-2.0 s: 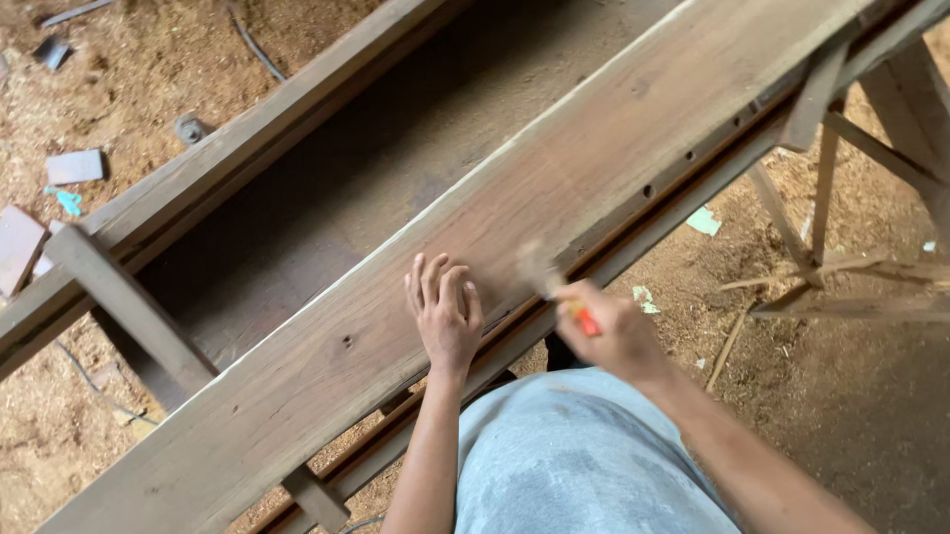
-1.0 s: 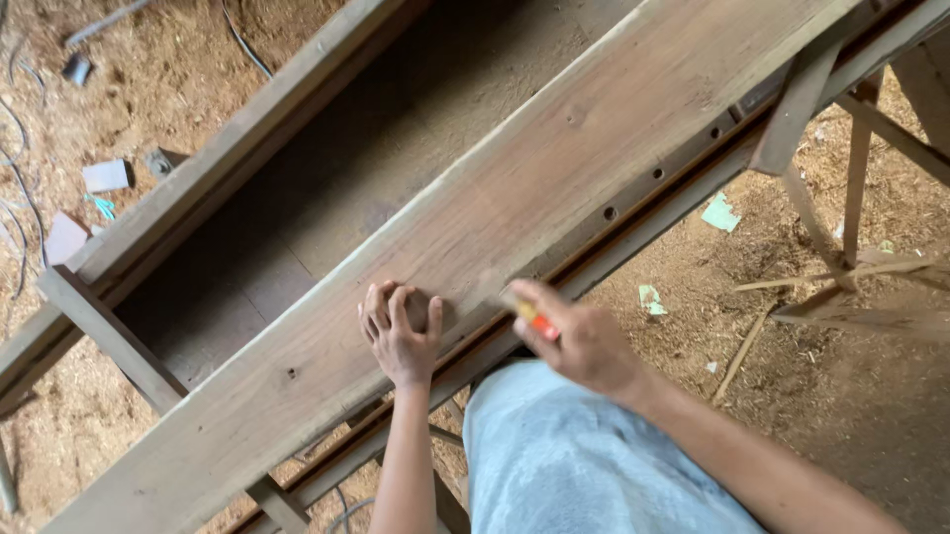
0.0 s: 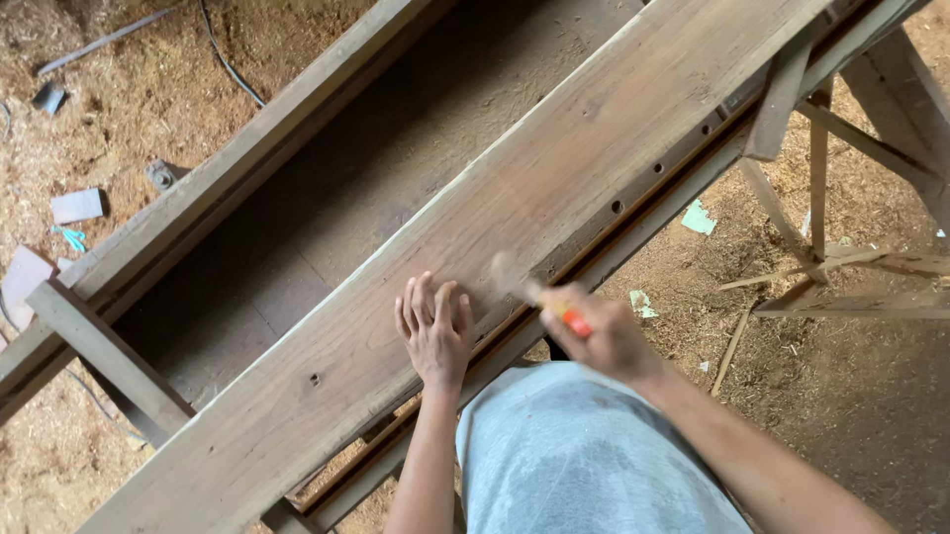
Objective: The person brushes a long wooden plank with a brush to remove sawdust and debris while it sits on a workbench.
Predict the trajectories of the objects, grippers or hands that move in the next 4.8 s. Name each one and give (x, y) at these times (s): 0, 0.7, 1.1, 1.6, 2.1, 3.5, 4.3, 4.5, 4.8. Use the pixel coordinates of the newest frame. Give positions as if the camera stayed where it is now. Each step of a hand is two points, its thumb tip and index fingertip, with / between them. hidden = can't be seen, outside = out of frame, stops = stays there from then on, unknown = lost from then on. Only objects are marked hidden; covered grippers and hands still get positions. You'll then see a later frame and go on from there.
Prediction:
paintbrush with orange and yellow handle: (540, 297) (540, 307) (582, 262) (532, 293) (634, 244) (647, 123) (641, 111) (641, 131) (602, 78)
left hand: (464, 298)/(450, 284) (470, 297)/(460, 272) (471, 299)/(462, 277) (463, 294)/(458, 278) (474, 287)/(468, 273) (558, 188)/(531, 162) (553, 186)/(528, 164) (556, 181)/(534, 163) (549, 171)/(515, 150)
right hand: (552, 312)/(547, 300) (565, 316)/(563, 313) (573, 300)/(577, 307) (563, 300)/(562, 296) (607, 230)/(613, 240) (660, 131)/(635, 128) (656, 126)/(642, 115) (667, 141)/(662, 143) (637, 98)/(619, 84)

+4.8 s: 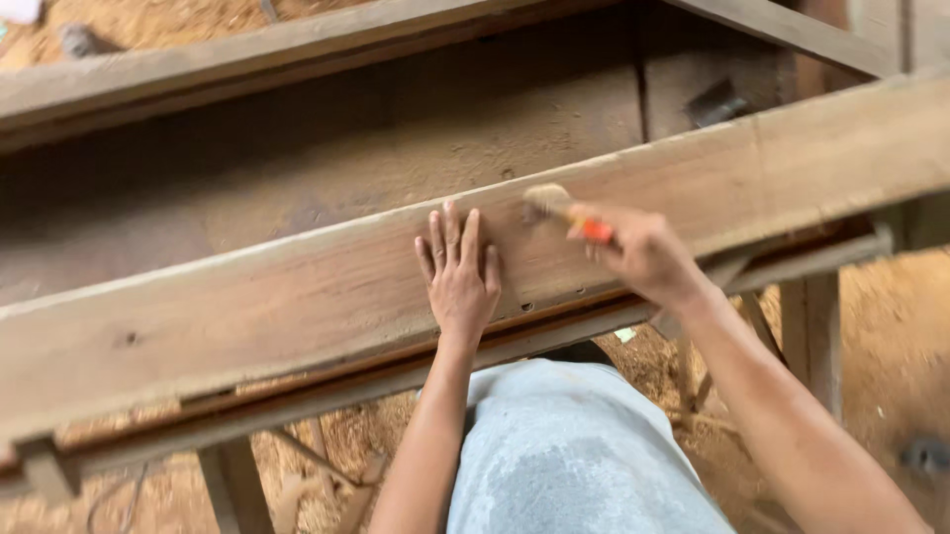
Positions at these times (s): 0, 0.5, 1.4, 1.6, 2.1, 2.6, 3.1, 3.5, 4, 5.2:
paintbrush with orange and yellow handle: (567, 215) (569, 296) (570, 260) (581, 230) (586, 287) (610, 246) (622, 244) (611, 298) (673, 237) (613, 307)
left hand: (491, 254)/(473, 217) (494, 254)/(482, 220) (495, 256)/(493, 228) (499, 259)/(495, 230) (500, 257)/(496, 231) (503, 262)/(498, 232) (527, 263)/(506, 225) (530, 264)/(509, 225) (510, 257)/(512, 225) (519, 258)/(521, 233)
right hand: (584, 253)/(578, 230) (583, 301)/(570, 285) (582, 296)/(575, 282) (593, 275)/(587, 253) (604, 293)/(599, 285) (614, 305)/(607, 299) (627, 280)/(617, 274) (636, 303)/(622, 292) (676, 264)/(670, 248) (651, 321)/(640, 314)

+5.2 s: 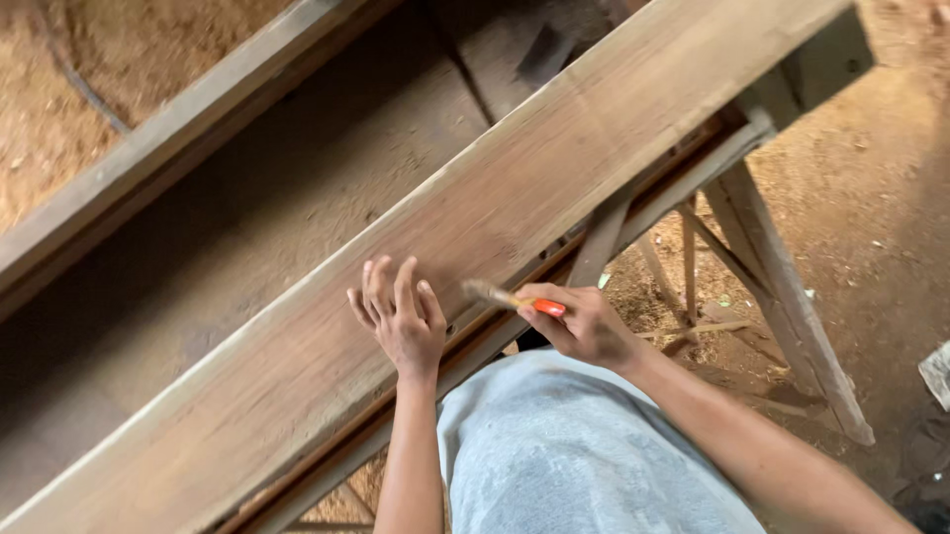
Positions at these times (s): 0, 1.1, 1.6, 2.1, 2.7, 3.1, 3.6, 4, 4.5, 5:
paintbrush with orange and yellow handle: (514, 300) (614, 228) (740, 141) (713, 169) (672, 150) (611, 164) (621, 140) (650, 79) (731, 19) (658, 17)
left hand: (425, 281)/(413, 258) (509, 227)/(500, 199) (535, 207)/(511, 190) (532, 202)/(513, 188) (519, 205)/(515, 186) (527, 206)/(524, 186) (561, 201)/(546, 173) (593, 167)/(564, 134) (609, 140)/(580, 109) (592, 148)/(574, 126)
right hand: (549, 300)/(545, 291) (655, 229)/(647, 261) (735, 154)/(723, 152) (750, 174)/(727, 170) (709, 153)/(696, 148) (656, 154)/(642, 152) (649, 122)/(637, 128) (681, 65)/(669, 62) (728, 20)/(718, 22) outside/(672, 8)

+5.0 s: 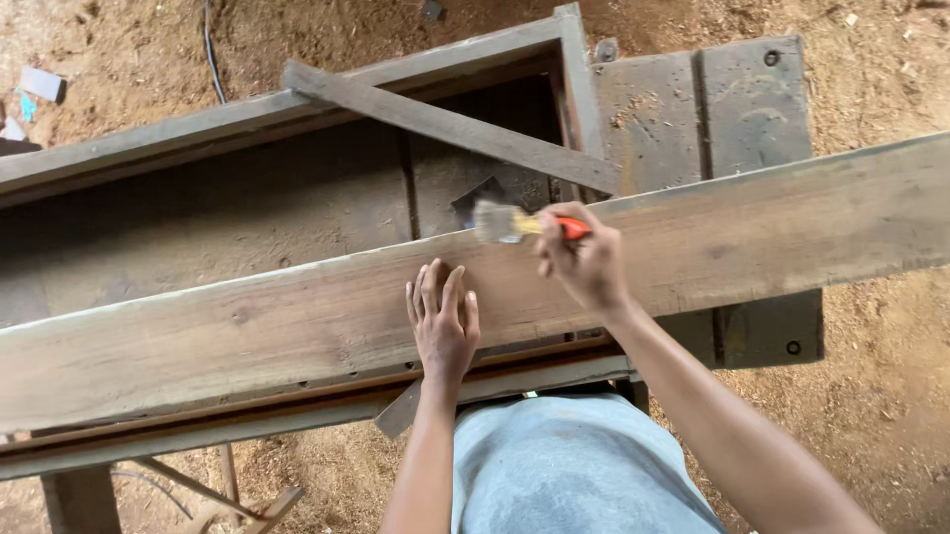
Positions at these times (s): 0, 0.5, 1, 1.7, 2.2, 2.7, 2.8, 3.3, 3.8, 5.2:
paintbrush with orange and yellow handle: (527, 225) (484, 199) (438, 214) (513, 182) (533, 177) (570, 198) (610, 190) (597, 199) (597, 216) (614, 213)
left hand: (470, 296)/(460, 271) (452, 296)/(443, 268) (449, 290)/(438, 264) (457, 293)/(447, 266) (491, 271)/(476, 237) (524, 269)/(511, 231) (526, 268)/(513, 231) (529, 265)/(515, 229) (527, 264)/(517, 230) (538, 274)/(533, 236)
right hand: (555, 221)/(549, 221) (464, 164)/(473, 177) (438, 181)/(454, 191) (491, 159)/(503, 174) (519, 166)/(536, 172) (580, 185)/(584, 190) (595, 174)/(606, 184) (609, 189)/(611, 191) (618, 217)/(620, 214) (616, 209)/(616, 213)

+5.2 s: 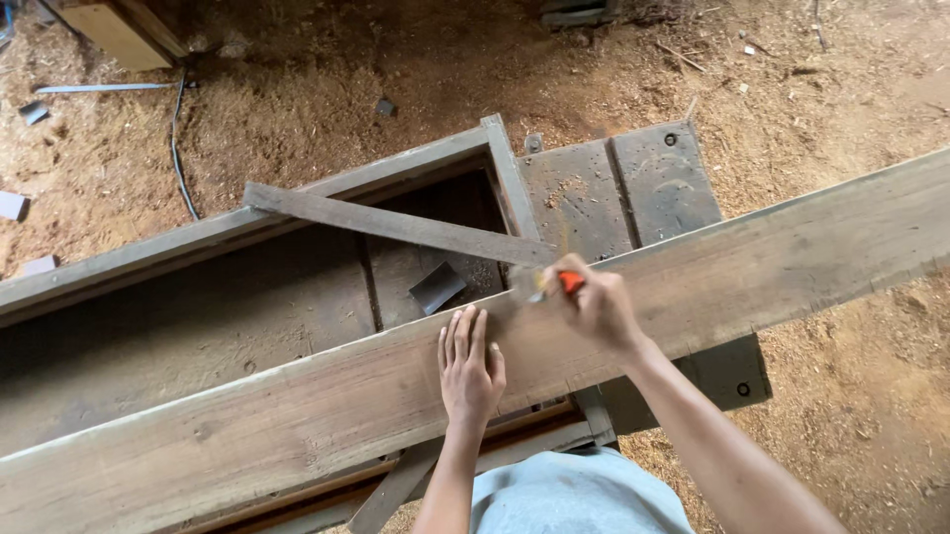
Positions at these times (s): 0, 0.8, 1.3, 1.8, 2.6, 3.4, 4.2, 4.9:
paintbrush with orange and yellow handle: (546, 283) (591, 290) (551, 333) (541, 369) (556, 404) (653, 390) (655, 387) (575, 372)
left hand: (489, 345)/(478, 310) (489, 344)/(478, 311) (488, 345)/(478, 315) (477, 363)/(471, 336) (476, 396)/(470, 359) (513, 390)/(509, 363) (539, 379)/(543, 359) (447, 397)/(449, 375)
right hand: (547, 280)/(549, 283) (582, 287)/(586, 287) (570, 347)/(568, 340) (558, 365)/(558, 366) (561, 413)/(558, 410) (645, 395)/(642, 390) (655, 391)/(647, 388) (566, 367)/(575, 370)

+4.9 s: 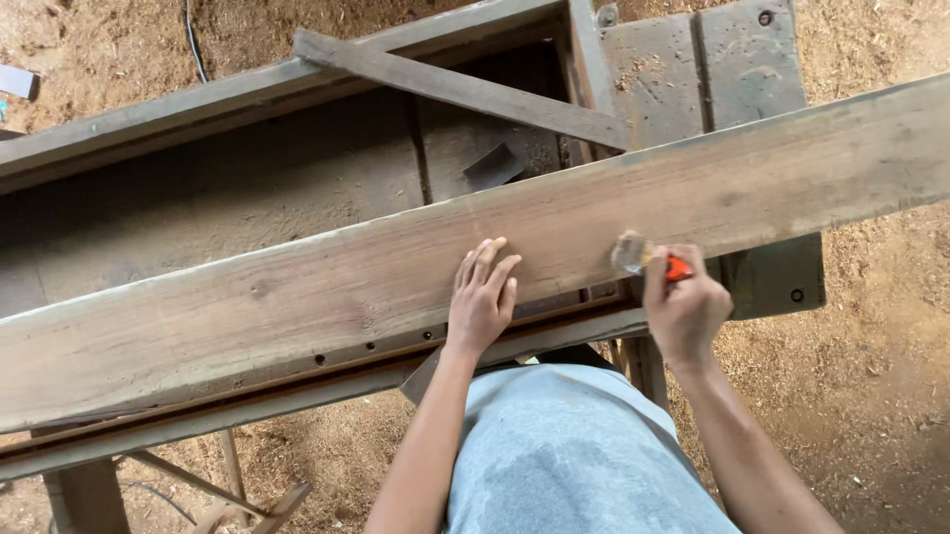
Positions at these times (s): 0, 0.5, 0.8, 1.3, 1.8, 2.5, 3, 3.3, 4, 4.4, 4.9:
paintbrush with orange and yellow handle: (649, 260) (567, 295) (638, 286) (644, 294) (743, 286) (732, 254) (742, 232) (725, 211) (678, 230) (678, 229) (668, 231)
long wide wooden plank: (512, 234) (512, 234) (512, 234) (512, 234) (512, 234) (512, 234) (512, 234) (512, 234) (641, 200) (636, 193) (647, 190)
left hand: (510, 280)/(515, 258) (511, 278)/(517, 255) (531, 278)/(537, 250) (560, 277)/(565, 252) (599, 263)/(604, 236) (606, 256)/(612, 230) (606, 248)/(612, 232) (604, 247)/(610, 231) (596, 249)/(600, 221) (596, 248)/(602, 222) (585, 254)/(589, 228)
right hand: (642, 252)/(646, 259) (586, 314)/(584, 316) (638, 302)/(632, 303) (675, 305)/(667, 300) (737, 290)/(728, 295) (745, 256)/(728, 269) (729, 211)/(719, 230) (694, 189)/(698, 224) (648, 174)/(651, 174) (641, 170)/(656, 174) (642, 175)/(648, 181)

